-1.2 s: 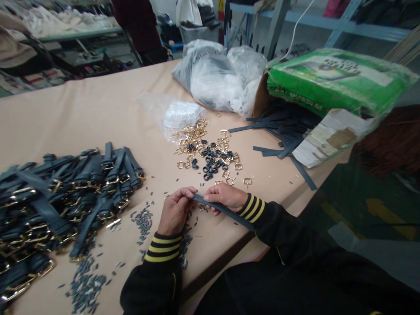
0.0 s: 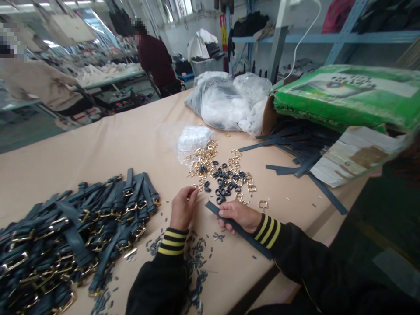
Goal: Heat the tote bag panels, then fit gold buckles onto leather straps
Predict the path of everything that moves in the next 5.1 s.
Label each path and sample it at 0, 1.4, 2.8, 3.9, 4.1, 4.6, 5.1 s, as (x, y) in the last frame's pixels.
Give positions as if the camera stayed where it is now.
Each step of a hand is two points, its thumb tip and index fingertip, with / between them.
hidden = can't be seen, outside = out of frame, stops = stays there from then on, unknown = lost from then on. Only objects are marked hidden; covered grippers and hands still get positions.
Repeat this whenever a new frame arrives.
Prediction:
dark blue leather strap: (239, 229) (218, 215) (237, 219) (241, 225) (240, 224) (219, 201) (229, 224)
small dark keeper loop: hidden (216, 213) (219, 199) hidden hidden hidden hidden
left hand: (202, 191)/(202, 194) (216, 211)/(210, 211) (200, 187)/(199, 190) (212, 215)/(218, 214) (211, 214)/(214, 208) (210, 215)/(207, 211) (207, 216)/(206, 213)
right hand: (217, 214)/(219, 218) (220, 213)/(225, 221) (220, 202)/(223, 203) (220, 212)/(220, 215) (218, 212)/(220, 213) (219, 208)/(220, 207) (230, 223)/(227, 222)

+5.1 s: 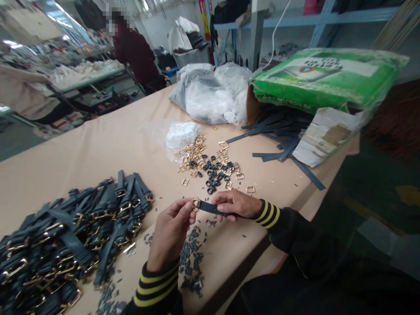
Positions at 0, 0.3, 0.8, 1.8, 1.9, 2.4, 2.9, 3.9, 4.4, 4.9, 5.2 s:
dark blue leather strap: (217, 210) (206, 210) (202, 207) (223, 215) (224, 216) (203, 209) (215, 224) (213, 207) (208, 203) stops
gold buckle: (196, 204) (212, 212) (208, 211) (213, 211) (212, 211) (210, 210) (209, 217) hidden hidden hidden (193, 214)
small dark keeper loop: hidden hidden hidden hidden hidden hidden hidden hidden (206, 195) (202, 205) (202, 208)
left hand: (194, 205)/(194, 202) (209, 210)/(208, 208) (206, 208)/(209, 207) (207, 210)/(204, 210) (208, 211)/(203, 210) (208, 213)/(205, 206) (213, 221)/(210, 221) (204, 210)/(204, 215) (198, 208)/(200, 213) stops
right hand: (217, 209)/(215, 209) (214, 211)/(212, 210) (212, 211)/(211, 212) (213, 210)/(214, 206) (214, 211)/(215, 207) (209, 210)/(214, 211) (215, 220)/(217, 220) (208, 198)/(211, 198) (203, 194)/(207, 195) (202, 207)/(207, 207) (203, 211)/(204, 206)

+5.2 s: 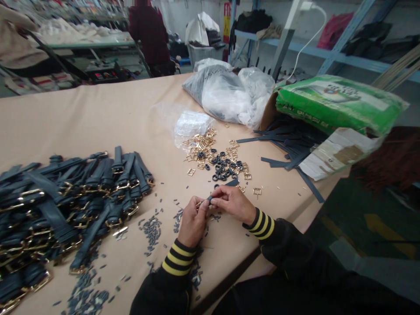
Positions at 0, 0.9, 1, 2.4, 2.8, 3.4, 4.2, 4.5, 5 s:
dark blue leather strap: (215, 194) (225, 201) (226, 202) (205, 183) hidden hidden hidden hidden hidden
dark blue leather strap: (280, 165) (280, 165) (280, 165) (280, 165) (275, 163) (226, 175) (221, 199) (232, 181) (239, 221)
gold buckle: (199, 204) (207, 207) (207, 207) hidden hidden hidden hidden hidden hidden
small dark keeper loop: (210, 199) (216, 205) (218, 205) hidden hidden hidden hidden hidden hidden
left hand: (209, 201)/(206, 208) (214, 205)/(211, 210) (217, 206)/(213, 212) (186, 194)/(189, 194) unknown
right hand: (211, 202)/(212, 198) (230, 199)/(234, 196) (232, 205)/(238, 202) (229, 182)/(229, 174) (275, 162)/(273, 160) (230, 175)/(228, 174) (228, 203)/(229, 204) (253, 167)/(254, 167) (218, 205)/(218, 208)

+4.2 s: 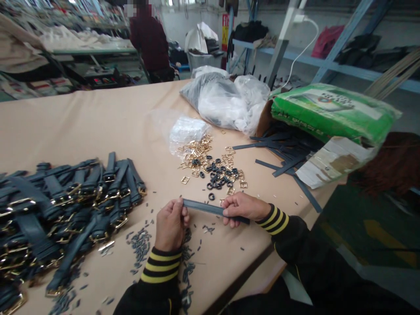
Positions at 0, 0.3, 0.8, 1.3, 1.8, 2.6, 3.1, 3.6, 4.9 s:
dark blue leather strap: (215, 210) (227, 191) (233, 234) (227, 225) (233, 229) (228, 225) (231, 219) (225, 217) (215, 205)
left hand: (185, 198)/(182, 207) (204, 210)/(201, 217) (207, 206)/(205, 214) (205, 205)/(203, 213) (208, 208)/(207, 214) (195, 189)/(194, 191) (201, 177)/(204, 178) (209, 193)/(209, 196) (211, 208)/(207, 208)
right hand: (222, 215)/(224, 215) (248, 176)/(250, 176) (211, 217)/(212, 220) (212, 218)/(210, 218) (208, 213)/(208, 213) (210, 206)/(213, 208) (216, 195)/(217, 199) (214, 206)/(216, 209) (208, 211)/(210, 213)

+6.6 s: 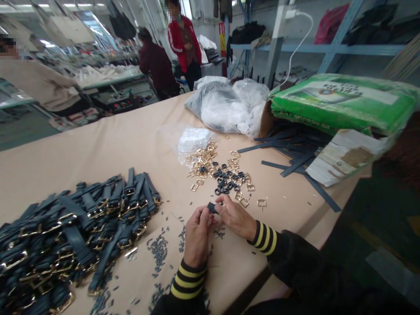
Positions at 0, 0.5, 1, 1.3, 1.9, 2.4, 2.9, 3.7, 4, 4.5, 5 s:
dark blue leather strap: (213, 208) (214, 204) (235, 211) (235, 212) (225, 196) (222, 209) (221, 198) (214, 219) stops
gold buckle: hidden hidden hidden hidden (219, 204) (212, 216) (211, 214) (221, 222) stops
left hand: (210, 210)/(213, 210) (215, 206)/(213, 210) (201, 183)/(199, 183) (202, 180)/(199, 183) (223, 206)/(222, 207) (211, 212)/(215, 213) (211, 216)/(208, 215) (221, 221)/(218, 222) (220, 220)/(216, 217) (217, 220)/(217, 220) (219, 220)/(218, 224)
right hand: (214, 207)/(215, 205) (218, 209)/(221, 211) (225, 200)/(226, 202) (225, 200)/(226, 202) (221, 207)/(223, 209) (221, 215)/(218, 216) (226, 204)/(221, 203) (222, 222)/(222, 221) (222, 222)/(219, 222) (221, 221)/(222, 219) (222, 222)/(223, 221)

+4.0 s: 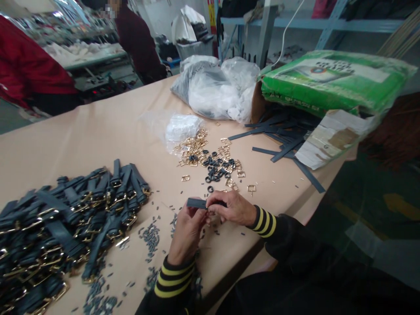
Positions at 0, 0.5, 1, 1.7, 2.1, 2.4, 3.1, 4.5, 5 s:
dark blue leather strap: (201, 204) (200, 205) (203, 206) (222, 216) (222, 217) (222, 217) (214, 227) (215, 207) (207, 209)
gold buckle: (207, 210) (206, 208) (207, 209) (207, 205) (209, 206) (208, 206) (208, 217) (192, 213) hidden
small dark keeper loop: (211, 189) (211, 189) (211, 189) (211, 189) (211, 189) (211, 189) (211, 189) (207, 191) (210, 207)
left hand: (208, 207)/(205, 204) (205, 207)/(206, 208) (207, 207)/(207, 211) (207, 203)/(205, 206) (208, 203)/(206, 205) (207, 203)/(205, 205) (207, 226)/(209, 217) (200, 210)/(202, 218) (197, 209)/(199, 216)
right hand: (210, 209)/(207, 209) (209, 208)/(211, 206) (212, 208)/(212, 207) (210, 205)/(209, 210) (210, 208)/(212, 205) (208, 207)/(212, 209) (210, 221)/(222, 224) (210, 187)/(210, 189) (209, 205)/(209, 208)

